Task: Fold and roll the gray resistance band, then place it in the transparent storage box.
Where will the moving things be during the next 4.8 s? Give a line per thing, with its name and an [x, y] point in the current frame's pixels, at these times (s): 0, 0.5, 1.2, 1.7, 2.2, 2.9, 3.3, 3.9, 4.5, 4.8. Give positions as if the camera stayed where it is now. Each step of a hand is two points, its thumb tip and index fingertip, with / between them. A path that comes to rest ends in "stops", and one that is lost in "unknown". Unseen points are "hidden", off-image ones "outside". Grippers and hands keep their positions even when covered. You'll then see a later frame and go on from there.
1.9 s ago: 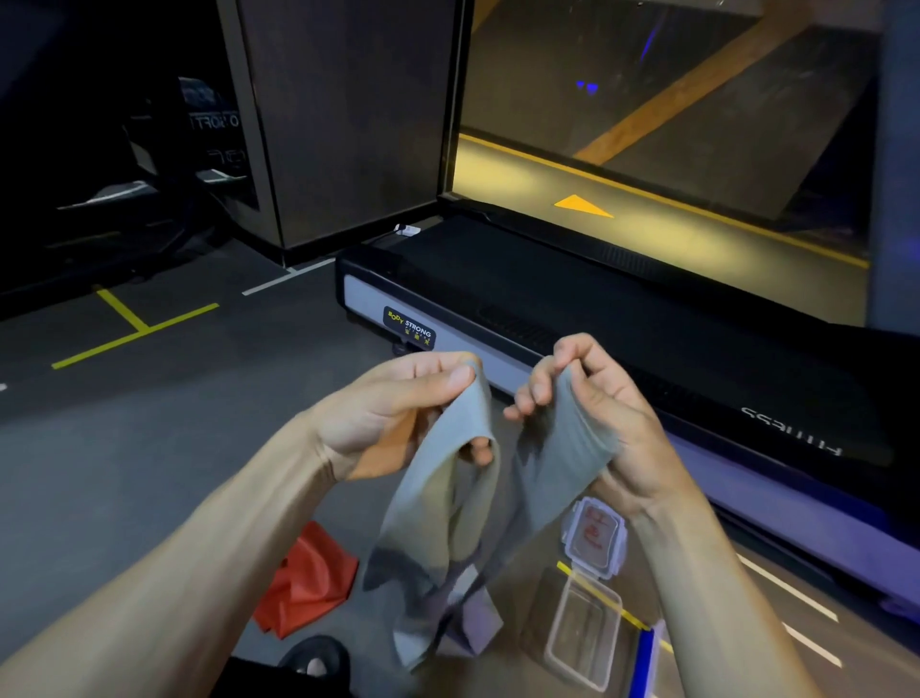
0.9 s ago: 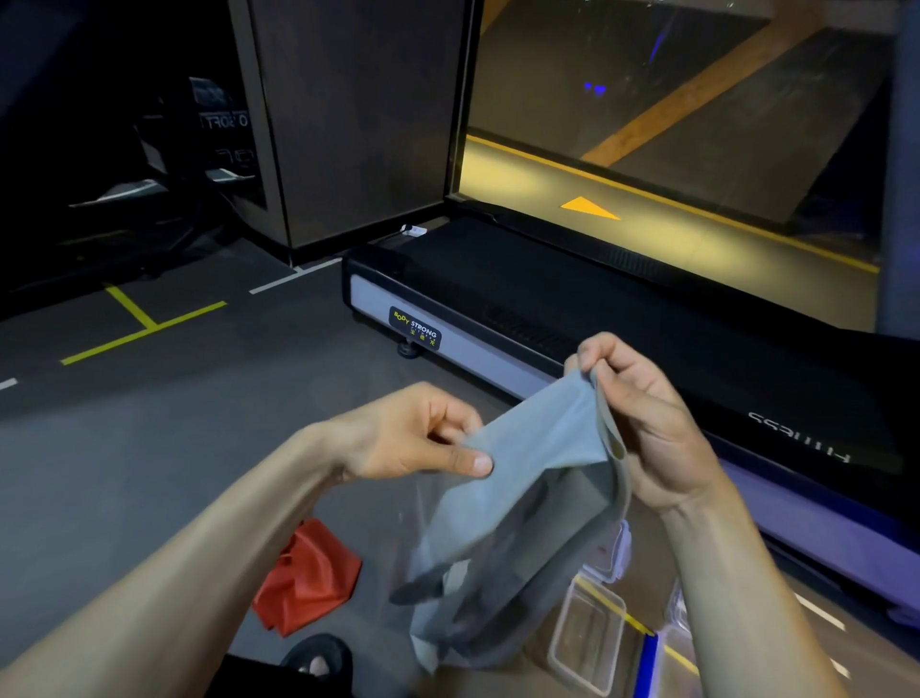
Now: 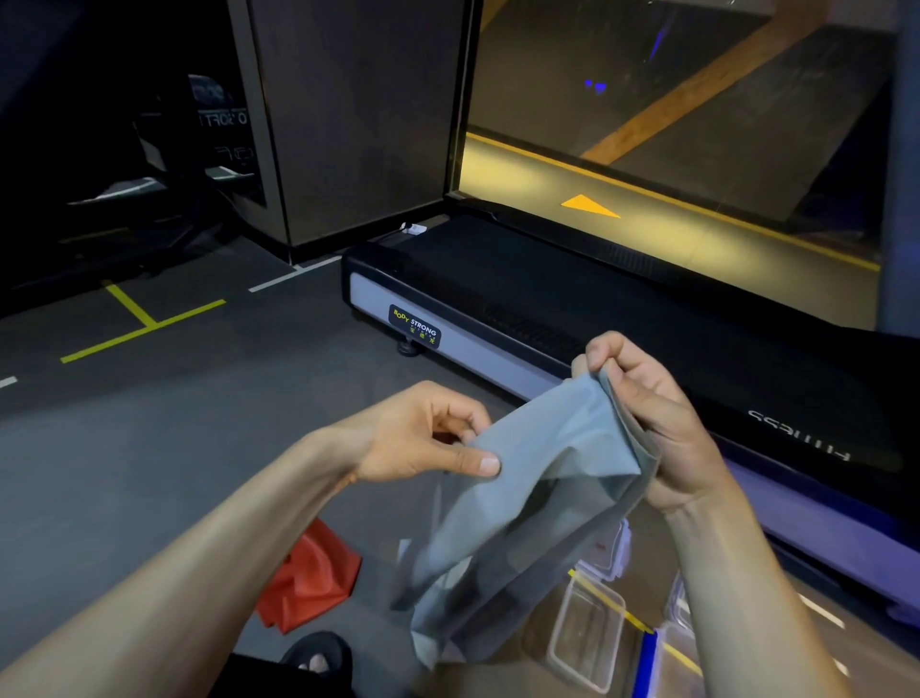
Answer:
gray resistance band: [529, 511] [543, 514] [477, 518] [461, 542] [544, 512] [538, 515] [447, 525] [454, 536] [496, 519] [498, 519]
left hand: [496, 468]/[493, 462] [475, 438]/[466, 441] [487, 415]/[467, 422] [490, 463]/[472, 480] [494, 475]/[466, 469] [466, 448]/[431, 440] [465, 411]/[434, 411] [485, 448]/[472, 453] [483, 465]/[450, 463] [489, 453]/[454, 460]
right hand: [600, 365]/[588, 369] [588, 386]/[584, 387] [555, 367]/[549, 370] [502, 439]/[502, 445] [583, 382]/[577, 383] [574, 393]/[570, 395] [538, 391]/[533, 396] [486, 413]/[483, 417] [545, 383]/[544, 387] [548, 382]/[547, 386]

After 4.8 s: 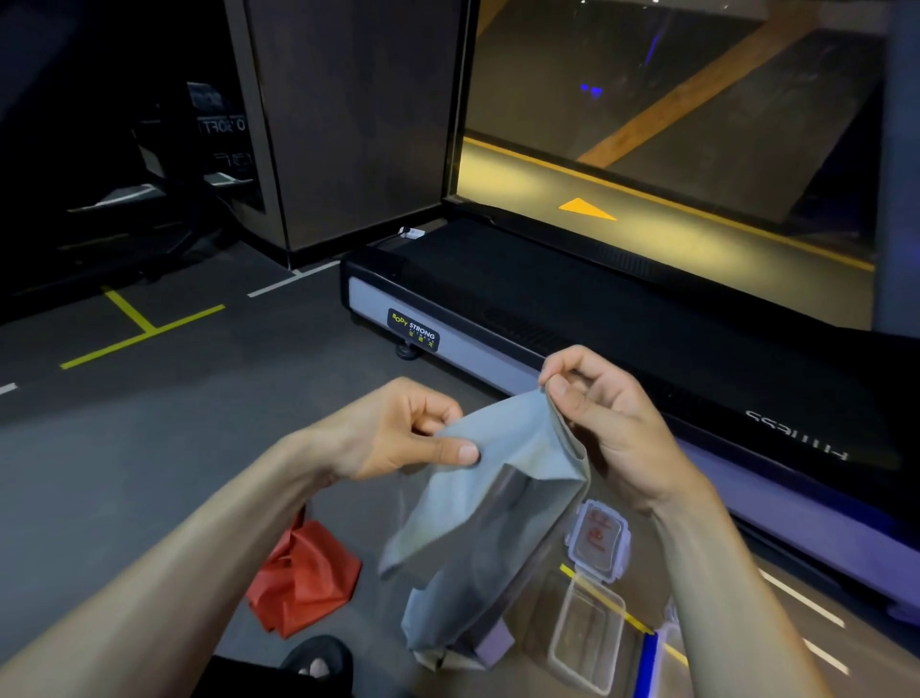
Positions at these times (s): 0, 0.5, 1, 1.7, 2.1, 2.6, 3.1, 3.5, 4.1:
gray resistance band: [496, 518] [453, 521] [458, 530] [528, 520] [535, 521] [461, 534] [449, 553] [454, 554] [513, 533]
left hand: [487, 454]/[452, 461] [484, 395]/[486, 423] [487, 429]/[488, 449] [483, 454]/[462, 469] [475, 447]/[464, 464] [483, 425]/[472, 451] [471, 472]/[426, 474] [475, 478]/[450, 486] [452, 441]/[431, 450]
right hand: [544, 383]/[543, 386] [484, 419]/[476, 416] [483, 402]/[480, 409] [556, 388]/[552, 392] [558, 391]/[555, 395] [521, 406]/[517, 412] [485, 437]/[478, 444] [483, 443]/[478, 450] [531, 412]/[525, 416]

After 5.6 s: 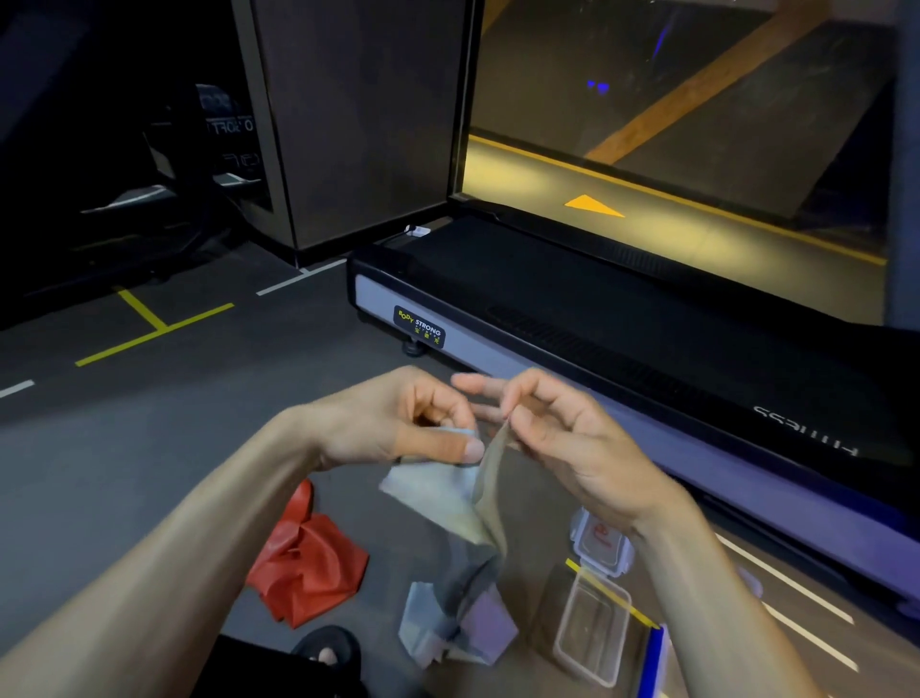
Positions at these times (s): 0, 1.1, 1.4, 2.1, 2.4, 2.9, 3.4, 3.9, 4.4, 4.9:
gray resistance band: [471, 535] [482, 518] [485, 518] [457, 528] [482, 522] [477, 524] [482, 540] [482, 536] [466, 535] [464, 536]
left hand: [479, 453]/[464, 463] [471, 395]/[464, 365] [470, 394]/[464, 366] [474, 412]/[482, 358] [479, 392]/[475, 346] [475, 395]/[481, 354] [489, 414]/[509, 339] [489, 409]/[506, 342] [489, 403]/[502, 344] [478, 404]/[496, 345]
right hand: [504, 419]/[501, 422] [495, 423]/[493, 425] [499, 421]/[495, 424] [477, 430]/[475, 432] [496, 413]/[495, 419] [494, 419]/[494, 423] [504, 405]/[500, 399] [503, 404]/[500, 397] [500, 401]/[497, 391] [491, 402]/[489, 395]

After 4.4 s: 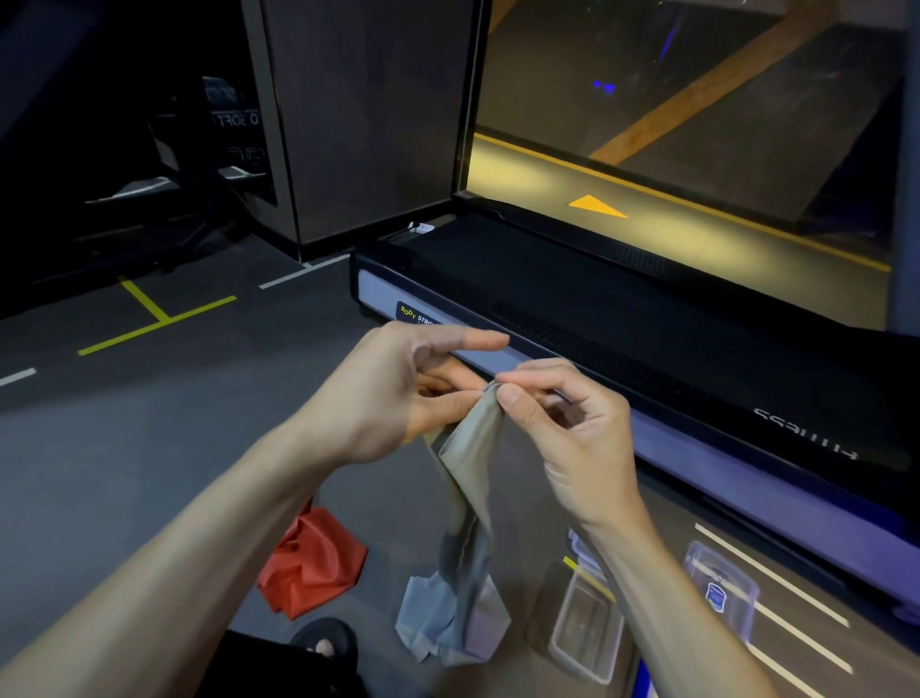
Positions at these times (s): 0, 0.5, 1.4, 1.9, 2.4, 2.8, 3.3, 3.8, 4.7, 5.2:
gray resistance band: [469, 525] [467, 526] [470, 503] [485, 511] [486, 477] [513, 265] outside outside outside outside
left hand: [494, 394]/[507, 336] [483, 396]/[502, 338] [474, 390]/[488, 333] [496, 385]/[525, 349] [500, 349]/[514, 333] [512, 78]/[516, 84] unknown
right hand: [504, 393]/[502, 383] [496, 395]/[493, 388] [532, 356]/[528, 358] [534, 342]/[532, 348] [525, 335]/[523, 339] [605, 105]/[600, 110] outside unknown

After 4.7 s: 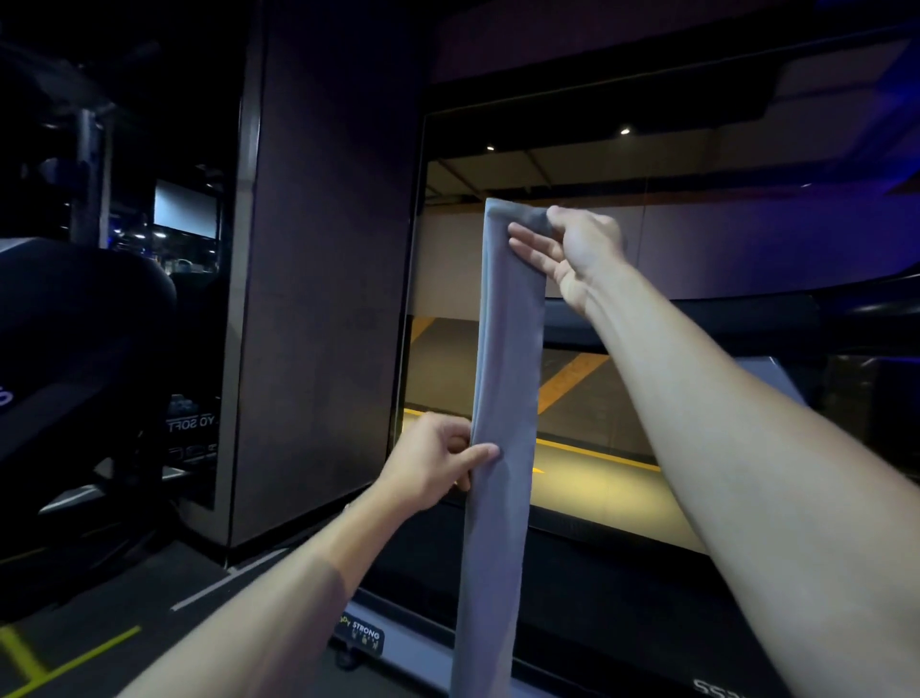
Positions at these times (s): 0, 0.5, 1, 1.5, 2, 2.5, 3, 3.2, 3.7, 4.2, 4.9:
gray resistance band: [503, 453] [491, 465] [476, 499] [451, 621] [453, 643] [462, 650] [473, 651] [476, 652] [487, 649] [470, 643] [457, 561]
left hand: [497, 448]/[493, 455] [484, 454]/[476, 471] [465, 491]/[470, 480] [442, 470]/[443, 462] [450, 486]/[450, 474] [463, 489]/[462, 477] [470, 498]/[469, 485] [470, 507]/[471, 489] [479, 493]/[474, 477] [476, 490]/[471, 463] [455, 566]/[432, 529]
right hand: [548, 221]/[545, 216] [548, 238]/[544, 234] [569, 288]/[570, 289] [481, 546]/[481, 554] [485, 539]/[481, 543] [487, 553]/[485, 559] [498, 536]/[493, 543] [505, 514]/[501, 520] [515, 485]/[509, 494] [512, 484]/[506, 489] [491, 388]/[482, 383]

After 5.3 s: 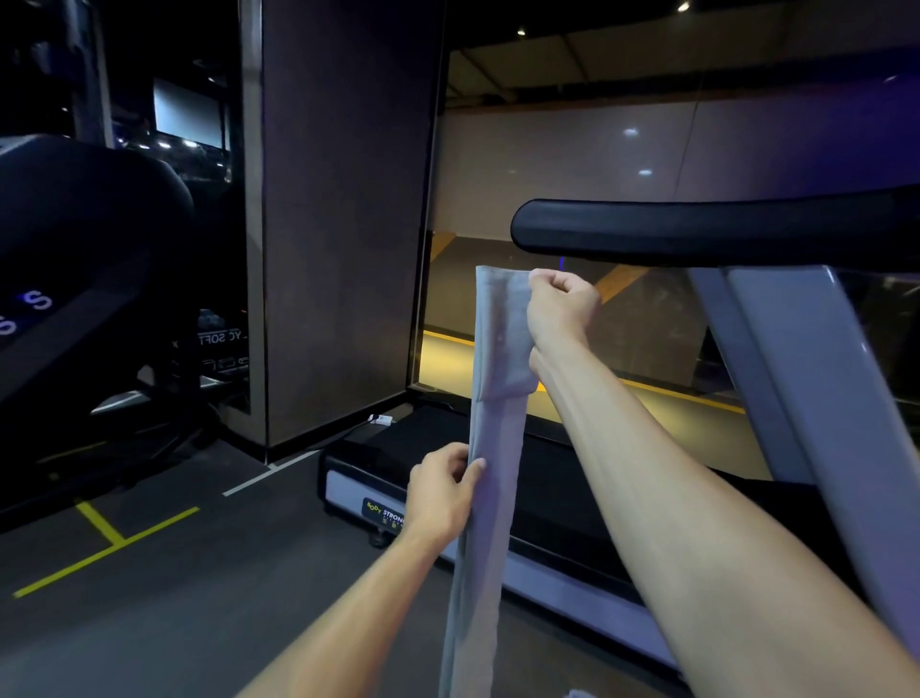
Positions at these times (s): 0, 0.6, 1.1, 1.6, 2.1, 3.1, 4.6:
gray resistance band: [496, 453] [494, 455] [506, 458] [510, 464] [505, 468] [491, 552] [483, 584]
left hand: [479, 458]/[476, 474] [470, 451]/[472, 475] [476, 475]/[483, 496] [484, 505]/[490, 511] [474, 514]/[480, 511] [467, 444]/[471, 427] [503, 489]/[502, 450]
right hand: [539, 280]/[530, 274] [554, 274]/[546, 270] [565, 267]/[560, 263] [570, 285]/[564, 281] [567, 305]/[568, 305] [525, 466]/[521, 468] [539, 458]/[533, 458]

